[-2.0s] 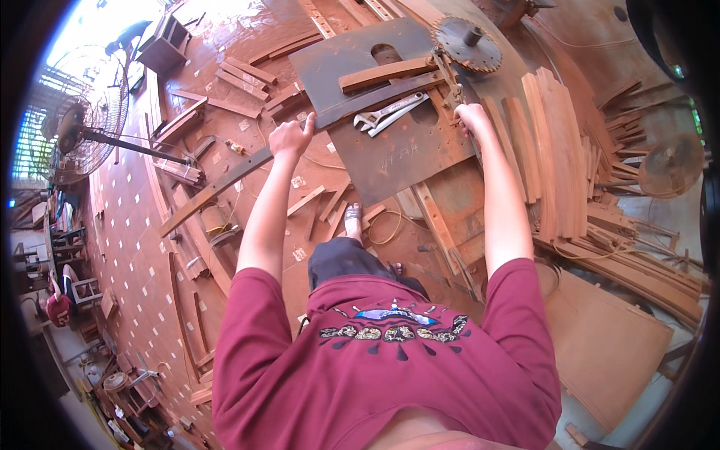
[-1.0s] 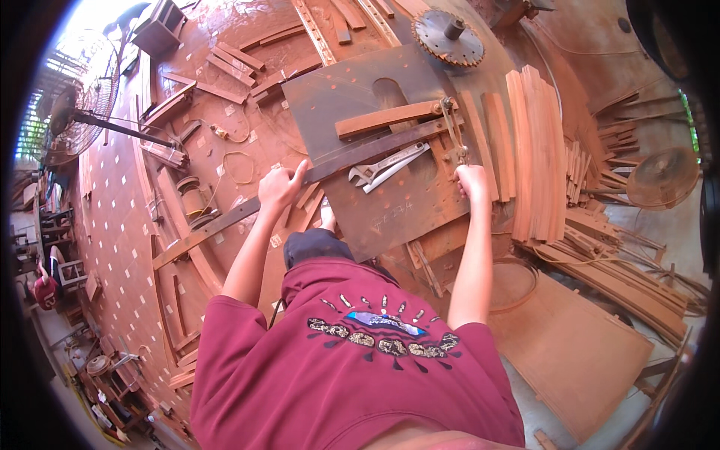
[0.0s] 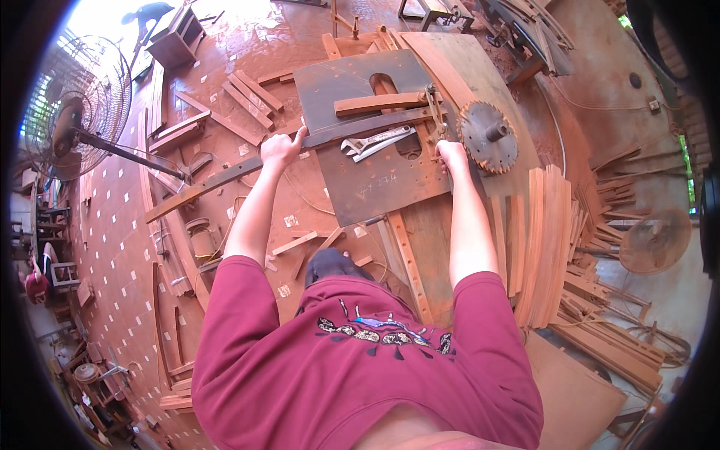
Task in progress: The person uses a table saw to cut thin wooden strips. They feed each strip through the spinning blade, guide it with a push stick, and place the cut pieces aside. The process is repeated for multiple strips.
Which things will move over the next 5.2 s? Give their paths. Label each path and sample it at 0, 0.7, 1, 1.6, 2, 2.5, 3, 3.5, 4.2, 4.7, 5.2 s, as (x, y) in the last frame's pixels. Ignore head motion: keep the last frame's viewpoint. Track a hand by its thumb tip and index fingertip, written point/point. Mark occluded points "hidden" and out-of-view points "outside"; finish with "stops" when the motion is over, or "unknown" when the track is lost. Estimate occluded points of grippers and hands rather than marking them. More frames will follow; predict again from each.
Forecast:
sliding metal saw table with long fence bar: (374, 135) (367, 127) (379, 161) (410, 244) (402, 245) (402, 245) (402, 245) (402, 245) (413, 238) (412, 247) (412, 245)
toggle clamp with red handle: (439, 121) (435, 118) (450, 153) (476, 226) (476, 234) (481, 249) (498, 261) (494, 258) (483, 252) stops
short curved wooden strip: (380, 102) (374, 91) (384, 115) (402, 163) (418, 169) (354, 160) (265, 205) (303, 214) stops
longer curved wooden strip: (498, 236) (498, 236) (498, 236) (498, 236) (498, 236) (498, 236) (498, 236) (498, 236) (498, 236) (506, 240) (511, 192)
left hand: (306, 129)/(287, 149) (299, 120)/(282, 138) (306, 149)/(292, 165) (365, 200)/(355, 178) (391, 194)/(388, 180) (305, 178)/(303, 165) (236, 225)/(230, 220) (288, 207)/(285, 202) (315, 241)/(300, 250) (326, 243)/(313, 255) (324, 245)/(315, 258)
right hand: (440, 151)/(440, 157) (439, 139)/(440, 146) (451, 169)/(451, 176) (468, 235)/(465, 237) (471, 245)/(477, 247) (484, 269)/(491, 274) (499, 284)/(501, 284) (497, 279)/(501, 278) (491, 234)/(501, 232) (495, 239)/(506, 233) (530, 210)/(543, 206)

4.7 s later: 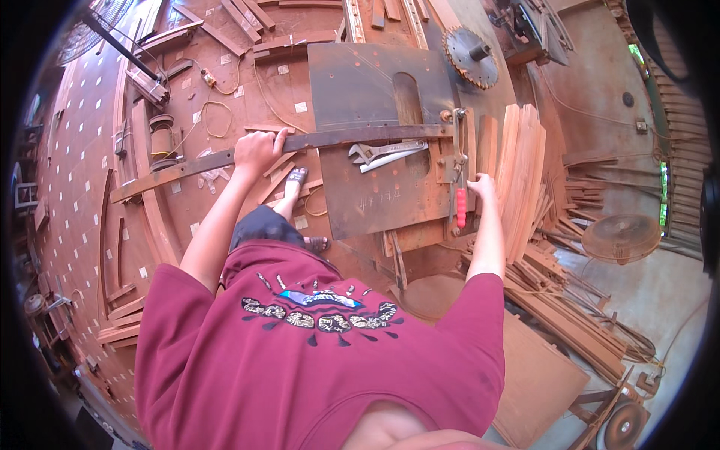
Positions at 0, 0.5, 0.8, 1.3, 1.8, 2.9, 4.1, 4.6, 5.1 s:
sliding metal saw table with long fence bar: (382, 139) (383, 139) (381, 141) (384, 141) (376, 127) (376, 127) (376, 127) (376, 139) (361, 66)
toggle clamp with red handle: (458, 165) (458, 165) (458, 165) (458, 165) (455, 162) (469, 146) (457, 158) (461, 174) (445, 80)
longer curved wooden strip: (487, 152) (501, 91) (412, 60) (399, 99) (391, 93) (392, 89) (389, 112) (383, 126) (368, 43)
left hand: (287, 130)/(270, 147) (285, 133)/(272, 151) (284, 134)/(273, 151) (291, 137)/(281, 146) (380, 103)/(376, 78) (375, 107)/(366, 79) (364, 128)/(359, 99) (268, 158)/(245, 159) (259, 62)/(236, 73)
right hand: (465, 180)/(477, 178) (510, 144)/(524, 145) (462, 82)/(471, 78) (452, 91)/(452, 87) (448, 219)/(454, 231) (479, 166)/(481, 177) (460, 196)/(456, 199) (453, 205)/(454, 211) (435, 124)/(434, 128)

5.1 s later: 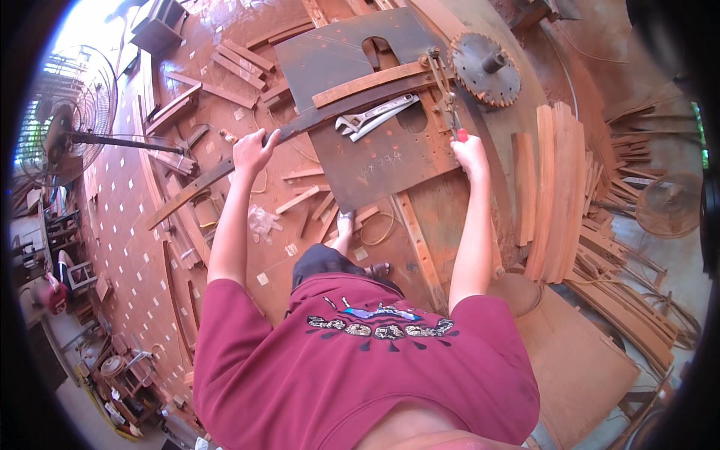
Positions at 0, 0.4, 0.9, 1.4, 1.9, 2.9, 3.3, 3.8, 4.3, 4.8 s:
sliding metal saw table with long fence bar: (369, 110) (356, 65) (356, 68) (357, 64) (386, 115) (397, 154) (401, 137) (383, 90) (364, 77) (354, 70)
toggle clamp with red handle: (448, 101) (421, 59) (426, 60) (422, 49) (456, 104) (470, 158) (479, 143) (458, 92) (434, 70) (421, 56)
longer curved wooden strip: (369, 82) (354, 46) (358, 46) (355, 41) (386, 92) (400, 135) (405, 118) (384, 73) (361, 56) (352, 44)
left hand: (280, 132)/(264, 145) (280, 82)/(266, 95) (283, 80)/(269, 94) (283, 74)/(268, 90) (310, 129)/(292, 144) (324, 178)/(307, 193) (327, 163)/(309, 181) (306, 111)/(290, 131) (288, 92)/(273, 111) (275, 82)/(262, 99)
right hand: (452, 141)/(452, 143) (432, 89)/(432, 96) (436, 87)/(438, 94) (428, 79)/(437, 81) (459, 139)/(467, 139) (475, 194)/(474, 194) (480, 177)/(480, 177) (457, 126)/(462, 129) (440, 106)/(443, 109) (429, 92)/(429, 97)

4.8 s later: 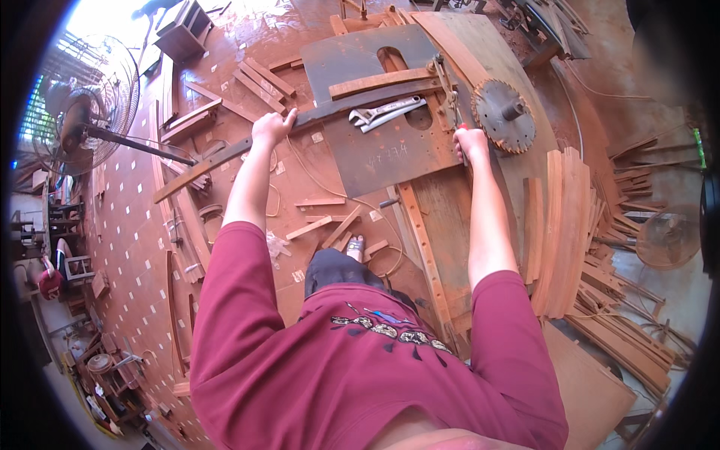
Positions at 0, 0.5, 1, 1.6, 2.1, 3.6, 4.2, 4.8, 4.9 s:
sliding metal saw table with long fence bar: (382, 109) (398, 122) (415, 177) (440, 206) (433, 223) (386, 103) (394, 125) (407, 172) (409, 183)
toggle clamp with red handle: (452, 99) (471, 114) (488, 174) (513, 202) (503, 230) (457, 99) (466, 119) (480, 162) (482, 172)
longer curved wooden strip: (381, 80) (399, 94) (418, 151) (446, 180) (435, 203) (387, 79) (395, 98) (410, 144) (412, 154)
left hand: (298, 113)/(283, 129) (310, 123)/(294, 137) (330, 179)/(313, 191) (350, 214)/(333, 224) (343, 241)/(326, 255) (300, 110)/(287, 125) (307, 127)/(294, 141) (317, 169)/(303, 181) (320, 179)/(306, 190)
right hand: (458, 139)/(458, 145) (481, 148)/(480, 158) (495, 208)/(493, 214) (509, 241)/(509, 242) (498, 269)/(503, 268) (469, 128)/(476, 127) (481, 150)/(485, 150) (494, 194)/(500, 191) (495, 206)/(500, 204)

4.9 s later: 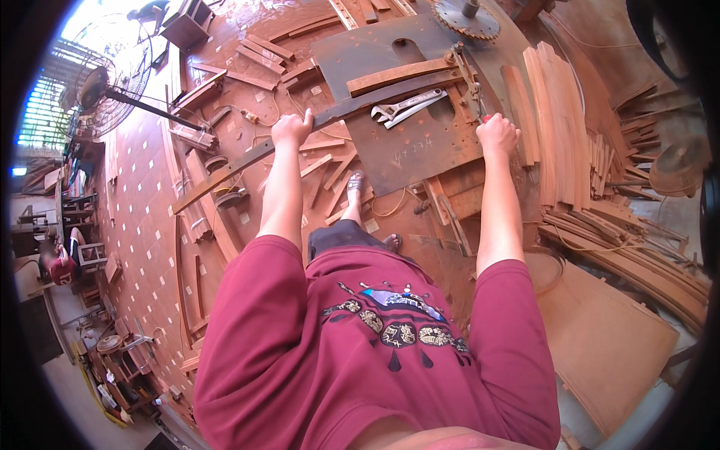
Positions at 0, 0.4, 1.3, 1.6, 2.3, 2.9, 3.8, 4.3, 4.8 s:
sliding metal saw table with long fence bar: (399, 101) (401, 103) (391, 95) (392, 91) (374, 42) (370, 36) (396, 85) (411, 108) (403, 130)
toggle clamp with red handle: (474, 88) (470, 89) (475, 101) (479, 102) (445, 36) (435, 20) (464, 75) (484, 101) (485, 131)
longer curved wooden strip: (398, 73) (398, 77) (392, 74) (393, 71) (368, 17) (364, 9) (387, 55) (406, 75) (401, 101)
left hand: (311, 107)/(299, 124) (312, 113)/(300, 128) (303, 121)/(294, 143) (299, 115)/(290, 137) (290, 58)/(280, 78) (290, 50)/(280, 66) (98, 156)/(127, 64) unknown
right hand: (492, 121)/(497, 121) (481, 127)/(481, 125) (484, 151)/(480, 144) (485, 152)/(481, 145) (458, 73)/(452, 71) (453, 59)/(453, 55) (473, 112)/(473, 96) (494, 141)/(493, 131) (495, 165)/(493, 156)

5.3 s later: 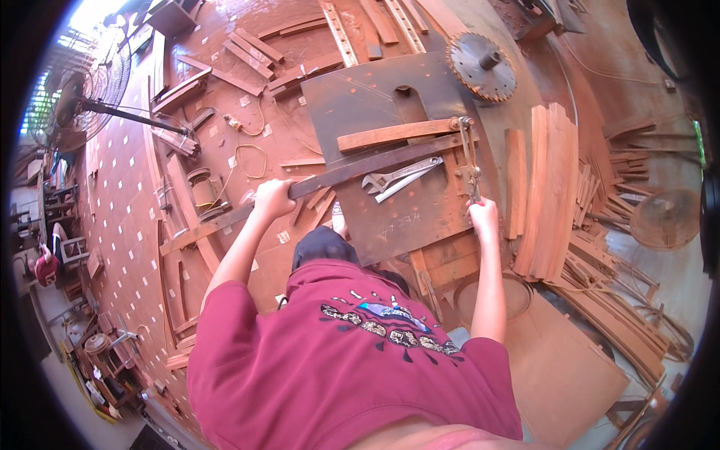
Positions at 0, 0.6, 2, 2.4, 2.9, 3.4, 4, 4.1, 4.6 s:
sliding metal saw table with long fence bar: (394, 160) (381, 93) (384, 98) (390, 129) (399, 151) (398, 174) (385, 127) (381, 115) (371, 79)
toggle clamp with red handle: (470, 173) (459, 92) (458, 91) (468, 125) (481, 149) (486, 192) (472, 149) (467, 133) (453, 83)
longer curved wooden strip: (396, 132) (381, 61) (383, 66) (392, 98) (402, 118) (409, 146) (391, 100) (387, 87) (374, 50)
left hand: (290, 198)/(289, 190) (279, 120)/(278, 116) (285, 121)/(281, 116) (292, 153)/(288, 147) (299, 181)/(293, 175) (296, 218)/(296, 207) (281, 170)/(277, 165) (277, 156)/(274, 152) (272, 115)/(269, 111)
right hand: (473, 206)/(469, 204) (458, 125)/(458, 130) (464, 126)/(468, 126) (471, 159)/(475, 159) (480, 190)/(479, 196) (483, 229)/(477, 236) (472, 184)/(465, 190) (468, 167)/(462, 175) (457, 119)/(454, 126)

